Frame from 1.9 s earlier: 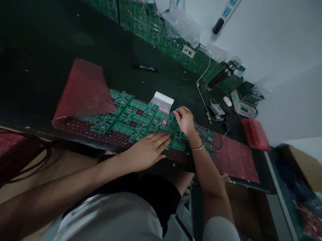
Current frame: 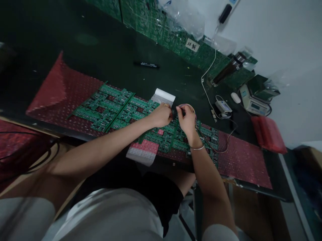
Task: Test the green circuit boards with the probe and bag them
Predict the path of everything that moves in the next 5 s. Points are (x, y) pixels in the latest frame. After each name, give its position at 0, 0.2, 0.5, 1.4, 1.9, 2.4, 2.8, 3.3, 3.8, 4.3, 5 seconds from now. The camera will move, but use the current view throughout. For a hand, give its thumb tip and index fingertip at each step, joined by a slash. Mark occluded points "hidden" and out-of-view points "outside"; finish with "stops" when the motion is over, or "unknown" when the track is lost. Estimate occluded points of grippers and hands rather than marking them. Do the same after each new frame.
thin wired test probe: (185, 105) (186, 105) (182, 118) (173, 130) (173, 130) (174, 130) (175, 130) (181, 129) (171, 122) (165, 121) (164, 119)
left hand: (171, 117)/(170, 119) (169, 118)/(173, 119) (162, 127)/(172, 122) (163, 133)/(168, 130) (148, 160)/(149, 161) (147, 161)/(149, 162) (155, 151)/(156, 154) (162, 144)/(163, 145) (162, 159)/(164, 148) (160, 157)/(164, 148) (150, 163)/(150, 165)
right hand: (178, 107)/(177, 110) (179, 106)/(178, 110) (175, 120)/(176, 124) (166, 134)/(167, 136) (166, 134)/(168, 136) (167, 134)/(167, 136) (168, 133)/(169, 136) (174, 131)/(174, 134) (165, 128)/(162, 128) (159, 128)/(156, 128) (159, 127)/(158, 129)

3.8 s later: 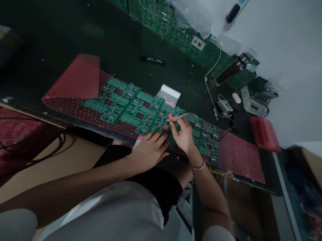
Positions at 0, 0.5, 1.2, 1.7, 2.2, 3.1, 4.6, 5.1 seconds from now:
thin wired test probe: (178, 117) (171, 117) (171, 114) (177, 114) (178, 114) (163, 91) stops
left hand: (167, 152)/(169, 142) (165, 150)/(169, 142) (157, 154)/(157, 157) (162, 114)/(164, 116) (163, 113)/(163, 115) (138, 146)/(146, 139) (132, 147)/(136, 146) (129, 141)/(131, 143)
right hand: (172, 123)/(168, 123) (165, 122)/(162, 123) (166, 121)/(165, 123) (171, 119)/(170, 120) (173, 118)/(171, 119) (157, 94)/(158, 98) stops

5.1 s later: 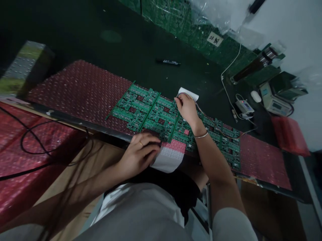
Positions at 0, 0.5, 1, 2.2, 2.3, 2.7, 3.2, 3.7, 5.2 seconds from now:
thin wired test probe: (181, 94) (182, 94) (183, 95) (173, 119) (172, 118) (174, 117) (173, 118) (174, 118) (164, 110)
left hand: (158, 148)/(160, 150) (170, 106)/(172, 109) (171, 107)/(173, 107) (166, 114)/(173, 113) (166, 113)/(174, 113) (163, 134)/(168, 132) (161, 156)/(164, 156) (162, 133)/(163, 136) (164, 147)/(166, 137)
right hand: (176, 98)/(177, 102) (176, 98)/(177, 102) (176, 98)/(176, 102) (165, 124)/(167, 126) (165, 125)/(167, 126) (167, 123)/(167, 124) (166, 123)/(167, 125) (166, 123)/(167, 125) (157, 116)/(154, 117)

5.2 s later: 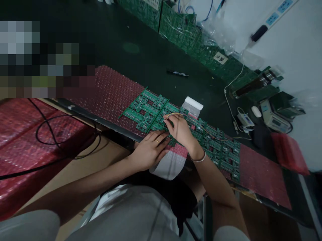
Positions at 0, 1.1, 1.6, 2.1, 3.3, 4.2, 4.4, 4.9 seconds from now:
thin wired test probe: (172, 114) (173, 112) (185, 109) (185, 109) (167, 89) stops
left hand: (168, 149)/(171, 140) (162, 112)/(162, 114) (166, 111)/(167, 114) (167, 115)/(168, 113) (163, 157)/(166, 154) (169, 158)/(173, 158) (170, 160)/(172, 160) (153, 101)/(154, 103)
right hand: (165, 120)/(162, 120) (168, 117)/(167, 119) (179, 112)/(177, 113) (179, 112)/(178, 111) (160, 93)/(161, 97) (161, 93)/(162, 96) stops

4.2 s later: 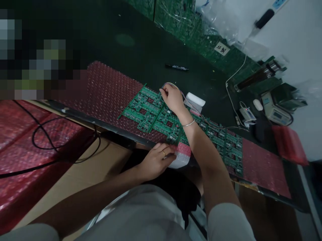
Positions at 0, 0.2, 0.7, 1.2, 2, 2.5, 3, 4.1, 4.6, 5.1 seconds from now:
thin wired test probe: (168, 84) (167, 84) (169, 85) (171, 85) (154, 105) (151, 107) (153, 106) (152, 107) (148, 100) (141, 98)
left hand: (174, 158)/(177, 157) (174, 160)/(176, 159) (153, 99)/(155, 101) unknown
right hand: (160, 89)/(162, 93) (161, 89)/(162, 93) (162, 88)/(163, 91) (164, 87)/(164, 91) (146, 112)/(149, 115) (144, 112)/(148, 116) (144, 111)/(150, 115) (144, 112)/(148, 116) (141, 105)/(143, 108) (136, 105)/(134, 107)

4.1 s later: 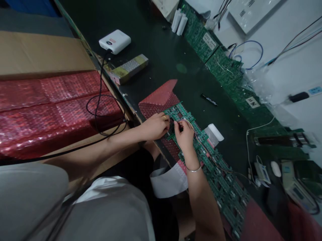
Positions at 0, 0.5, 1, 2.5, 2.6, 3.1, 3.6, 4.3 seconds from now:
thin wired test probe: (183, 120) (184, 114) (179, 111) (180, 108) (181, 109) (193, 115) (191, 116) (192, 117)
left hand: (167, 129)/(167, 130) (166, 142)/(169, 133) (166, 143)/(169, 133) (184, 178)/(184, 179) (184, 180)/(184, 180) (173, 112)/(173, 115) (173, 107)/(173, 109) (173, 117)/(174, 112)
right hand: (176, 121)/(175, 126) (177, 116)/(175, 118) (172, 113)/(169, 114) (173, 112)/(172, 114) (173, 112)/(172, 113) (187, 117)/(185, 116) stops

